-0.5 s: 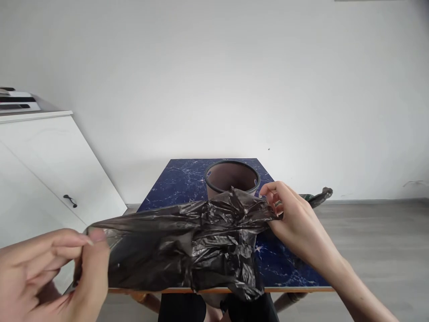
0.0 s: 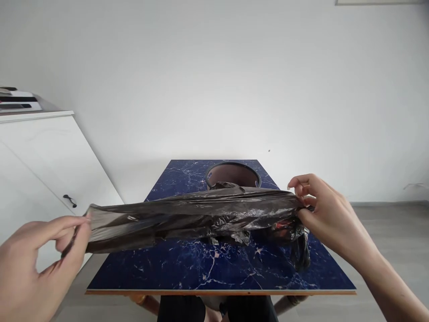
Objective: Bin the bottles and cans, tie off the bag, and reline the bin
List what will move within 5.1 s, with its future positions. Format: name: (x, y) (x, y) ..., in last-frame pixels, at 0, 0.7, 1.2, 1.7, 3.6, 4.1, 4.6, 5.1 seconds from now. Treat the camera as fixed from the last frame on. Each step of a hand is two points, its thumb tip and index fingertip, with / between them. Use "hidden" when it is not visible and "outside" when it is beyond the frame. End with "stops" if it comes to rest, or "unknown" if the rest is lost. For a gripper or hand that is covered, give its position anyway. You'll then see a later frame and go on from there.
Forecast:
empty black bin liner: (198, 216) (221, 251) (222, 266) (220, 244) (153, 228) (234, 192) (251, 149) (244, 177)
right hand: (305, 211)/(290, 191) (271, 220)/(259, 202) (260, 239)/(245, 226) (297, 247)/(277, 225) (246, 167)/(237, 188) unknown

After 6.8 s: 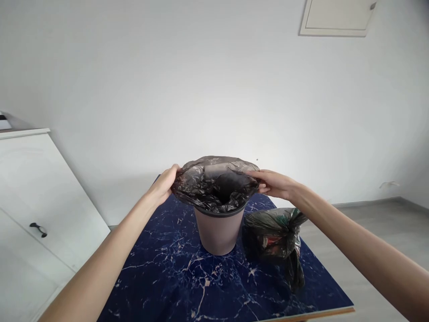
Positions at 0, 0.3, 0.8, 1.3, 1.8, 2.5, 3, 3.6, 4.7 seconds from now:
empty black bin liner: (217, 183) (220, 186) (221, 192) (221, 192) (221, 193) (220, 196) (219, 202) stops
left hand: (185, 169)/(185, 176) (194, 164)/(191, 173) (195, 178)/(194, 180) (190, 175)/(192, 175) (199, 200)/(195, 205) (192, 203)/(192, 206) (190, 225)/(192, 225) (199, 178)/(196, 184) (210, 179)/(210, 173)
right hand: (242, 172)/(257, 179) (245, 170)/(254, 177) (244, 179)/(241, 181) (248, 177)/(248, 177) (247, 204)/(248, 206) (255, 215)/(251, 216) (256, 222)/(249, 231) (234, 177)/(235, 186) (230, 179)/(229, 176)

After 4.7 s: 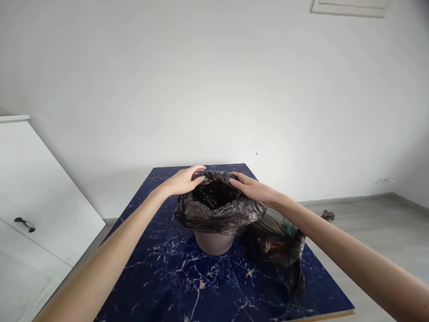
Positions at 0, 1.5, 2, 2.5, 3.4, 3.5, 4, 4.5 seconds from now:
black bag filled with bottles and cans: (276, 243) (276, 243) (276, 243) (297, 268) (279, 224) (280, 223) stops
right hand: (229, 176)/(228, 173) (266, 177)/(259, 181) (263, 170)/(256, 178) (271, 168)/(266, 177) (330, 201)/(323, 207) (335, 217)/(330, 224) (281, 225)/(284, 240) (288, 195)/(297, 205)

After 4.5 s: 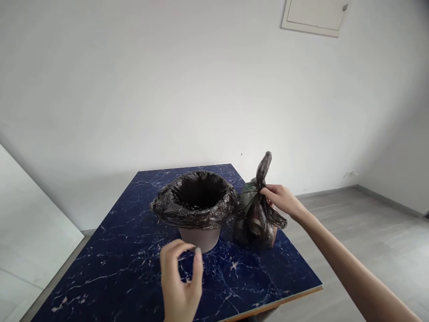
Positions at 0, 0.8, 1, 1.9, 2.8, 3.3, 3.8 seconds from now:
empty black bin liner: (196, 199) (210, 183) (221, 179) (225, 178) stops
mauve plastic bin: (200, 236) (213, 209) (224, 205) (226, 203) (222, 207) stops
black bag filled with bottles and cans: (256, 215) (272, 226) (264, 220) (260, 216) (251, 228) (250, 228) (245, 226)
left hand: (196, 252)/(193, 247) (219, 213)/(196, 196) (227, 207)/(207, 193) (218, 207)/(198, 198) (188, 242)/(189, 241) (188, 250)/(189, 253) (188, 252)/(190, 255)
right hand: (262, 191)/(270, 200) (275, 198)/(286, 207) (271, 198)/(283, 206) (266, 195)/(275, 202) (264, 220)/(273, 231) (256, 218)/(262, 225) (256, 217)/(262, 232)

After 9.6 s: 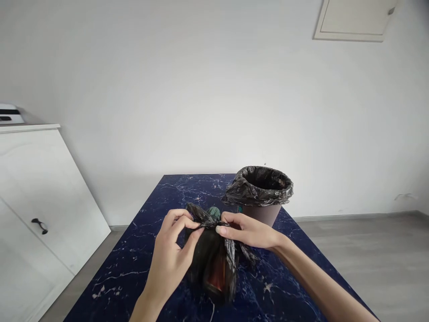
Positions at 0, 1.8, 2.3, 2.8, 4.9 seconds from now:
black bag filled with bottles and cans: (214, 255) (206, 244) (217, 257) (221, 261) (212, 263)
clear water bottle with teal cap: hidden (205, 214) (197, 236) (200, 240) (118, 242)

